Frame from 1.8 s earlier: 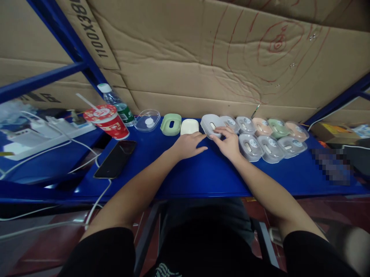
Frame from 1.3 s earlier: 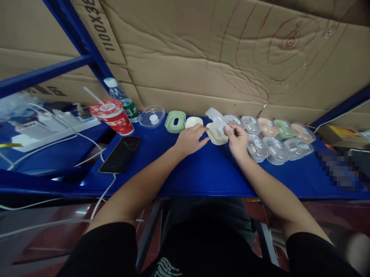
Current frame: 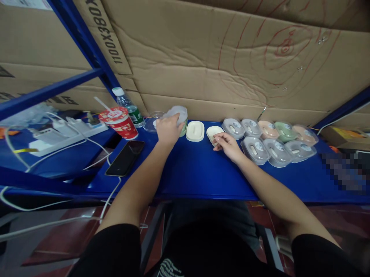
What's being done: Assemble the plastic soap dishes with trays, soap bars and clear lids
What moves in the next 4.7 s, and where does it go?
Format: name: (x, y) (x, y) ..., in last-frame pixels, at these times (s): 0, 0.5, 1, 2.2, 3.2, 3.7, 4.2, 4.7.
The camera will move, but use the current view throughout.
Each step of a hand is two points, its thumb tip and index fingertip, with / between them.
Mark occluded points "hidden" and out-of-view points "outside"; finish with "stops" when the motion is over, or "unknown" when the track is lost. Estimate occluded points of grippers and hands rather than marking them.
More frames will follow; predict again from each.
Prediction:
gray slotted soap tray: (176, 116) (187, 125) (181, 121) (176, 120) stops
cream soap dish base: (215, 135) (216, 135) (217, 135) (216, 135) (216, 132) (199, 131) (195, 126) (193, 127)
left hand: (183, 123)/(179, 115) (188, 129)/(184, 126) (188, 131)/(175, 118) (182, 130)/(175, 121) (208, 151)/(212, 138) (201, 139)/(196, 131) (196, 137)/(191, 124) (194, 142)/(190, 129)
right hand: (214, 136)/(214, 138) (212, 142)/(212, 140) (212, 144)/(210, 140) (210, 146)/(208, 141) (216, 140)/(216, 140) (208, 143)/(209, 135) (208, 147)/(208, 138) (208, 149)/(207, 141)

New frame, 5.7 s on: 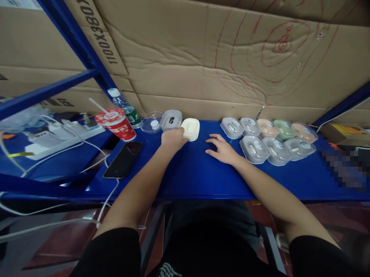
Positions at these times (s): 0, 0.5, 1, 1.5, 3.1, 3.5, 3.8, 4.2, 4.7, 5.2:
clear plastic lid: (232, 127) (231, 126) (225, 130) (218, 131) (151, 114) (152, 119) (153, 119) (153, 119) (151, 120) (151, 120)
gray slotted soap tray: (232, 129) (231, 127) (225, 132) (218, 133) (220, 132) (220, 132) (220, 132) (220, 132) (219, 132) (219, 129)
left hand: (188, 139)/(182, 134) (190, 137)/(184, 133) (189, 136)/(185, 133) (189, 135)/(184, 132) (156, 116)/(147, 118) (154, 118)/(149, 118) (156, 121)/(150, 118) (159, 121)/(150, 119) (169, 118)/(164, 113) (196, 133)/(195, 127)
right hand: (206, 152)/(205, 143) (215, 140)/(217, 129) (213, 141)/(215, 130) (214, 141)/(216, 131) (208, 148)/(205, 133) (207, 150)/(204, 136) (207, 150)/(205, 137) (207, 149)/(205, 137) (210, 144)/(214, 131) (215, 138)/(214, 133)

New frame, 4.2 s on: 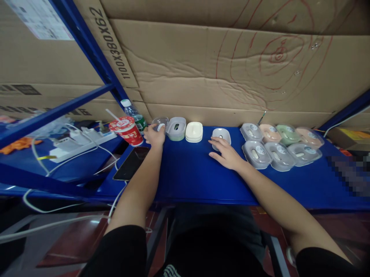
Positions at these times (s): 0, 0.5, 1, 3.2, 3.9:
gray slotted soap tray: (221, 137) (220, 137) (220, 134) (220, 140) (174, 121)
left hand: (164, 127)/(156, 126) (173, 125)/(168, 120) (198, 138)/(197, 132) (210, 151)/(210, 129) (180, 126)/(167, 123)
right hand: (209, 154)/(207, 142) (212, 149)/(216, 136) (216, 143)/(216, 138) (245, 134)/(233, 136) (208, 158)/(211, 146)

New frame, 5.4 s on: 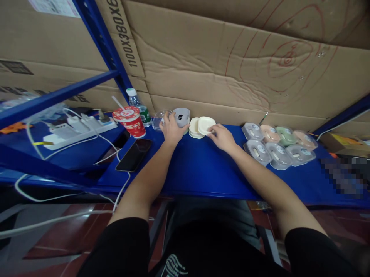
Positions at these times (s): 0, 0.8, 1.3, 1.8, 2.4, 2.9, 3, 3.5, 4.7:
cream soap dish base: (206, 125) (199, 123) stops
clear plastic lid: (258, 152) (258, 152) (258, 152) (254, 152) (221, 143) (207, 121) (176, 104) (161, 115) hidden
gray slotted soap tray: (258, 154) (258, 154) (258, 154) (253, 155) (221, 147) stops
left hand: (188, 125)/(175, 113) (188, 126)/(174, 111) (189, 125)/(171, 110) (208, 133)/(203, 118) (216, 155)/(217, 137) (187, 121)/(187, 116) (162, 111)/(157, 107) (155, 113)/(151, 116) unknown
right hand: (209, 134)/(208, 133) (200, 132)/(195, 130) (201, 132)/(198, 126) (241, 141)/(238, 133) (221, 154)/(221, 133) (233, 130)/(230, 128) (227, 133)/(230, 128) (228, 133)/(227, 133) (218, 157)/(217, 138)

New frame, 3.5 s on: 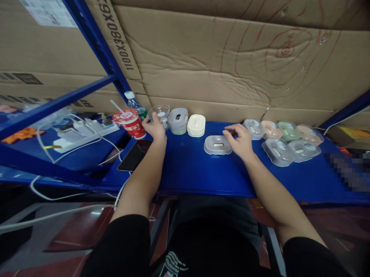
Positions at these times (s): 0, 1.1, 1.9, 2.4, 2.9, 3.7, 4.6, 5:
gray slotted soap tray: (218, 145) (217, 145) (214, 141) (220, 132) (221, 133) (177, 110) (177, 114) (177, 114)
cream soap dish base: hidden hidden hidden (214, 147) (214, 147) (214, 147) (213, 149) (213, 134)
right hand: (224, 131)/(223, 131) (216, 155)/(215, 137) (214, 152)/(216, 130) (225, 129)/(227, 123) (235, 121)/(230, 125) (222, 138)/(221, 132) (224, 146)/(225, 148) (225, 139)/(226, 142)

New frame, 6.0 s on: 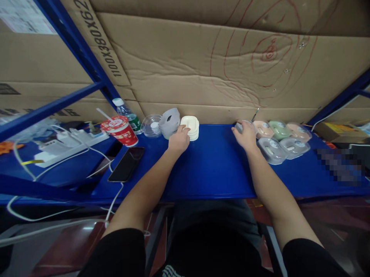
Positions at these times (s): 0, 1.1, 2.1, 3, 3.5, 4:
clear plastic lid: (243, 129) (217, 139) (147, 124) stops
gray slotted soap tray: (243, 131) (217, 142) (216, 142) (212, 136) (216, 136) (218, 137)
left hand: (186, 136)/(190, 130) (202, 140)/(204, 131) (136, 118)/(139, 120) (193, 134)/(190, 127) (202, 140)/(205, 131) (206, 147)/(206, 138)
right hand: (232, 128)/(235, 122) (219, 135)/(218, 133) (220, 133)/(216, 137) (212, 142)/(214, 133) unknown

